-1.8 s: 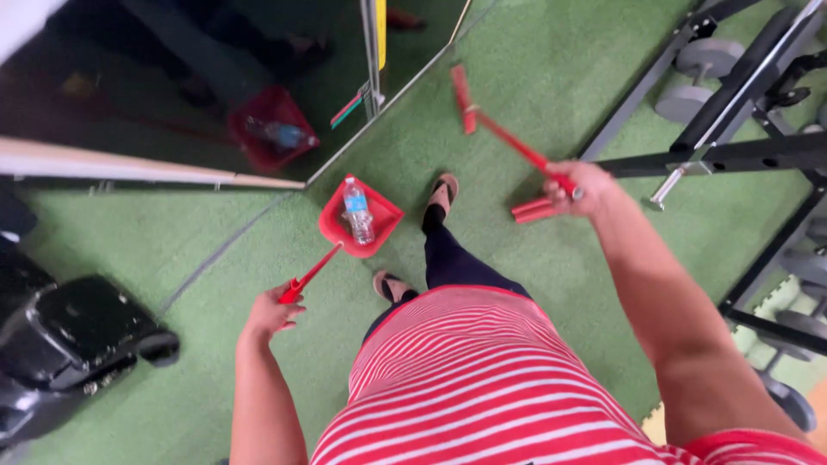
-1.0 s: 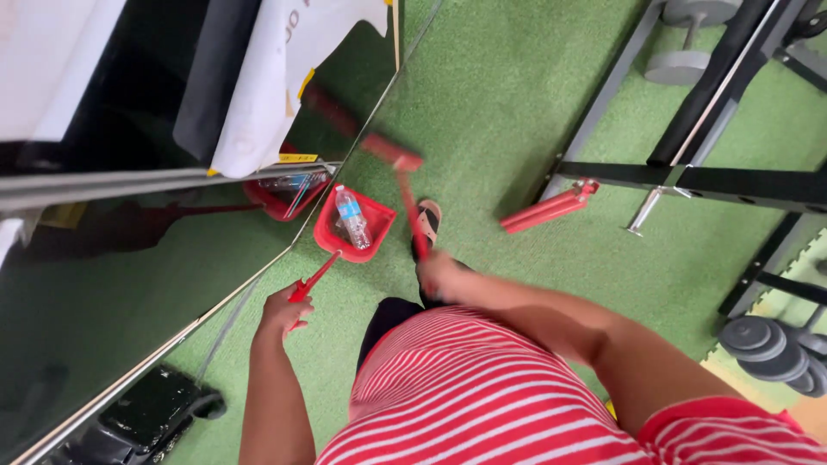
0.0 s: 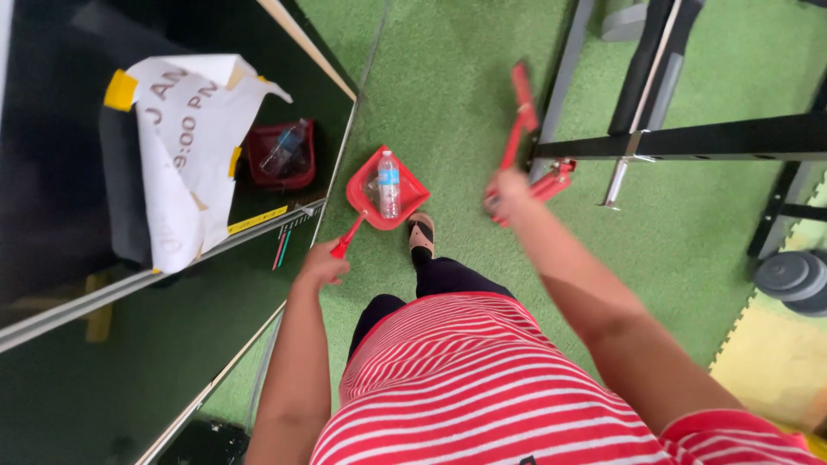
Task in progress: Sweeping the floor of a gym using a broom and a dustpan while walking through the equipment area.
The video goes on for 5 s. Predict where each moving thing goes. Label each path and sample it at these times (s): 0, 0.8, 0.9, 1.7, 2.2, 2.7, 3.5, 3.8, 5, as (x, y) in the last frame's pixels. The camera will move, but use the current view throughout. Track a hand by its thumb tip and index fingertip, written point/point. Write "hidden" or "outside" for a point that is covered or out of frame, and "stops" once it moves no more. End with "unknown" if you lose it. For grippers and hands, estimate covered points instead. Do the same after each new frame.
red broom: (517, 133) (515, 199) (510, 202) (465, 128) (533, 43) outside outside outside outside
red long-handled dustpan: (382, 195) (388, 192) (389, 192) (402, 116) (429, 31) outside outside outside outside
left hand: (346, 268)/(347, 237) (345, 256)/(346, 228) (345, 254)/(343, 227) (336, 198)/(332, 168) (382, 96)/(379, 65) (387, 22)/(389, 1) outside outside outside
right hand: (495, 175)/(498, 171) (513, 240)/(515, 241) (495, 231)/(501, 235) (493, 217)/(496, 192) (553, 87)/(557, 88) (500, 47)/(506, 47) outside outside outside

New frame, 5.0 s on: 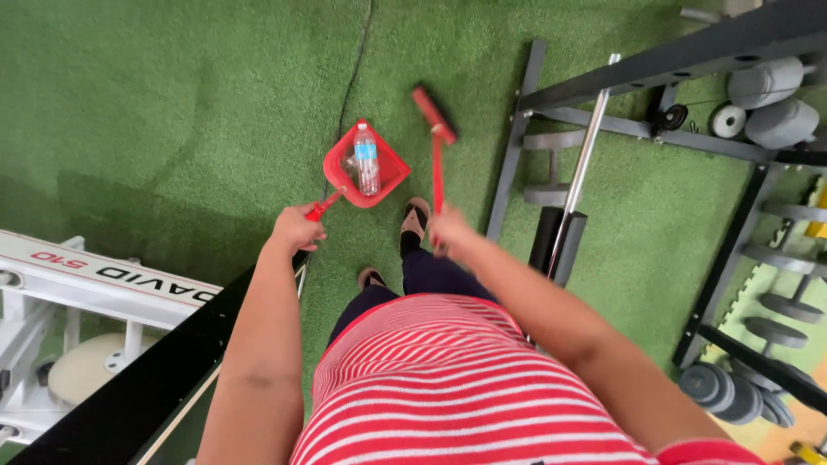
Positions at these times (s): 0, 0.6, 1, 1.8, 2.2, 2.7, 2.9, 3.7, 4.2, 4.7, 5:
red broom: (437, 158) (432, 146) (463, 50) outside outside (331, 28) (255, 13) (215, 24) outside outside outside
red long-handled dustpan: (363, 171) (361, 131) (321, 36) outside outside outside outside outside outside outside outside
left hand: (321, 233)/(320, 205) (275, 212)/(275, 183) (210, 104)/(220, 71) outside outside outside outside outside outside outside outside
right hand: (431, 223)/(433, 214) (464, 230)/(468, 199) (479, 122)/(473, 117) (273, 40)/(279, 28) (434, 33)/(435, 38) (331, 69)/(337, 74) (287, 75)/(294, 66) (220, 100)/(243, 88) (211, 4)/(215, 5) outside outside

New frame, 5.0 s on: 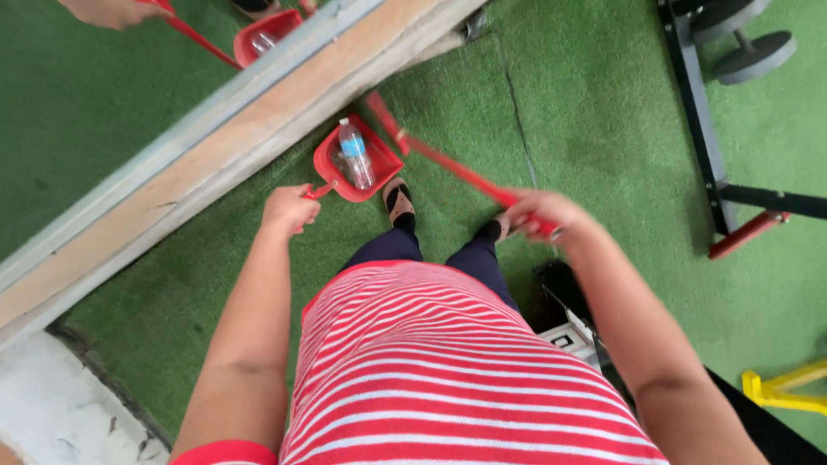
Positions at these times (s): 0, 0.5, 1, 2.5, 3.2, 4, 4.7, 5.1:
red broom: (446, 161) (478, 145) (430, 171) (563, 203) (467, 208) (551, 321) (499, 336) (514, 353)
red long-handled dustpan: (354, 163) (349, 170) (347, 166) (430, 143) (436, 158) (479, 247) (448, 264) (449, 268)
left hand: (314, 210)/(313, 187) (318, 221)/(313, 195) (311, 214)/(311, 188) (389, 179)/(396, 159) (388, 198)/(395, 169) (400, 266)/(411, 236) (382, 275)/(395, 250) (387, 282)/(393, 256)
right hand: (512, 212)/(497, 191) (471, 198)/(474, 188) (487, 225)/(475, 207) (570, 265)/(570, 251) (459, 257)/(469, 242) (520, 348)/(528, 345) (483, 415)/(490, 388) (474, 378)/(482, 369)

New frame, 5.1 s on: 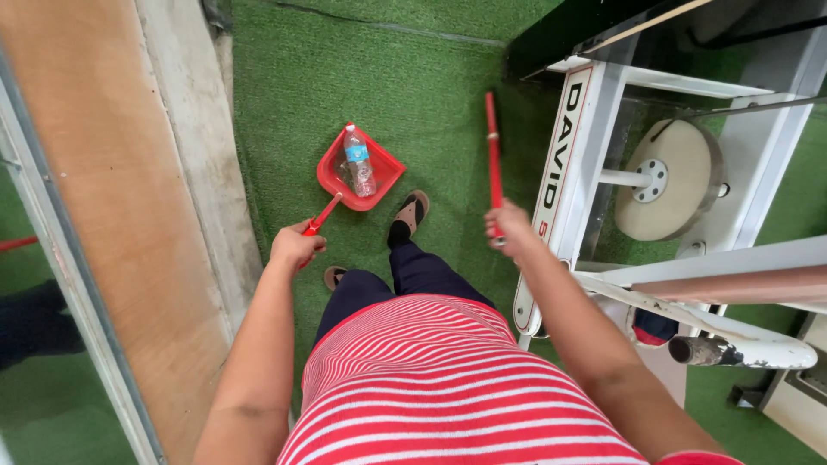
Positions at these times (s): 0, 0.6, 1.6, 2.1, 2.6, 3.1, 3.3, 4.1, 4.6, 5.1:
red broom: (494, 158) (449, 182) (493, 300) (497, 185) (516, 192) (525, 257) (529, 203) (493, 152) (473, 298) (397, 413)
red long-handled dustpan: (357, 174) (387, 154) (516, 96) (514, 69) (514, 81) (511, 63) (516, 61) (500, 84) (496, 211) (477, 303)
left hand: (322, 242)/(312, 220) (321, 220)/(321, 193) (453, 69)/(476, 74) (489, 57)/(484, 50) (469, 50)/(482, 50) (467, 28)/(473, 19) (471, 28)/(477, 14) (428, 28)/(449, 26) (452, 133)/(472, 137) (462, 253)/(477, 250)
right hand: (486, 216)/(490, 202) (480, 274)/(483, 234) (503, 339)/(509, 343) (458, 185)/(460, 192) (473, 252)/(477, 245) (513, 245)/(513, 248) (512, 170)/(512, 172) (442, 187)/(455, 189) (411, 313)/(411, 309) (356, 428)/(353, 430)

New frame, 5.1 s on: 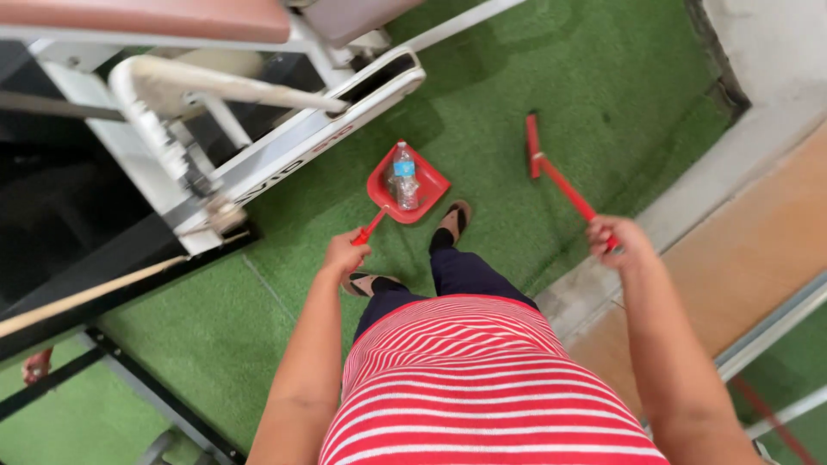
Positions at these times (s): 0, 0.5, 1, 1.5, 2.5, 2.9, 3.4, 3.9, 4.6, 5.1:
red broom: (561, 182) (595, 114) (508, 162) (628, 97) (612, 179) (658, 203) (622, 188) (571, 174) (543, 164) (512, 261)
red long-handled dustpan: (404, 187) (434, 164) (438, 159) (436, 163) (501, 132) (562, 107) (572, 92) (572, 93) (557, 109) (551, 118)
left hand: (368, 250)/(362, 227) (400, 212)/(391, 196) (401, 215)/(391, 198) (400, 220)/(395, 228) (442, 171)/(421, 182) (503, 113)/(482, 113) (529, 64)/(516, 53) (519, 51)/(507, 44) (511, 70)/(507, 61) (503, 48)/(509, 47)
right hand: (595, 219)/(598, 221) (579, 143)/(583, 146) (554, 201)/(542, 195) (607, 151)/(614, 150) (625, 243)/(619, 233) (655, 238)/(657, 246) (579, 201)/(581, 203) (547, 231)/(543, 227) (501, 170)/(504, 178) (470, 280)/(476, 282)

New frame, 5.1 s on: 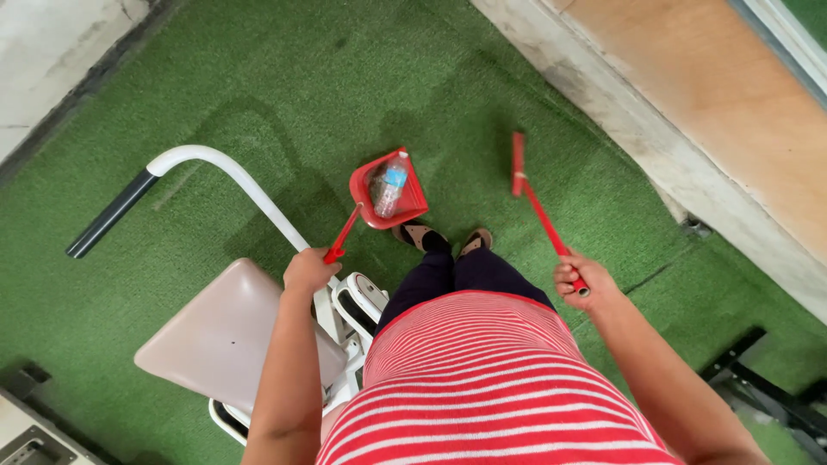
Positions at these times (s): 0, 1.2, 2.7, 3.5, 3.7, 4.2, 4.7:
red broom: (535, 204) (500, 140) outside outside outside outside outside
red long-handled dustpan: (385, 194) (371, 196) (294, 88) (295, 63) (296, 65) (289, 65) (287, 65)
left hand: (338, 267)/(332, 254) (339, 271)/(329, 260) (325, 166)/(331, 173) (329, 123)/(336, 131) (331, 123)/(337, 132) (325, 118)/(330, 126) (324, 119)/(330, 128)
right hand: (561, 259)/(560, 244) (503, 196)/(511, 179) (404, 30)/outside outside outside outside outside

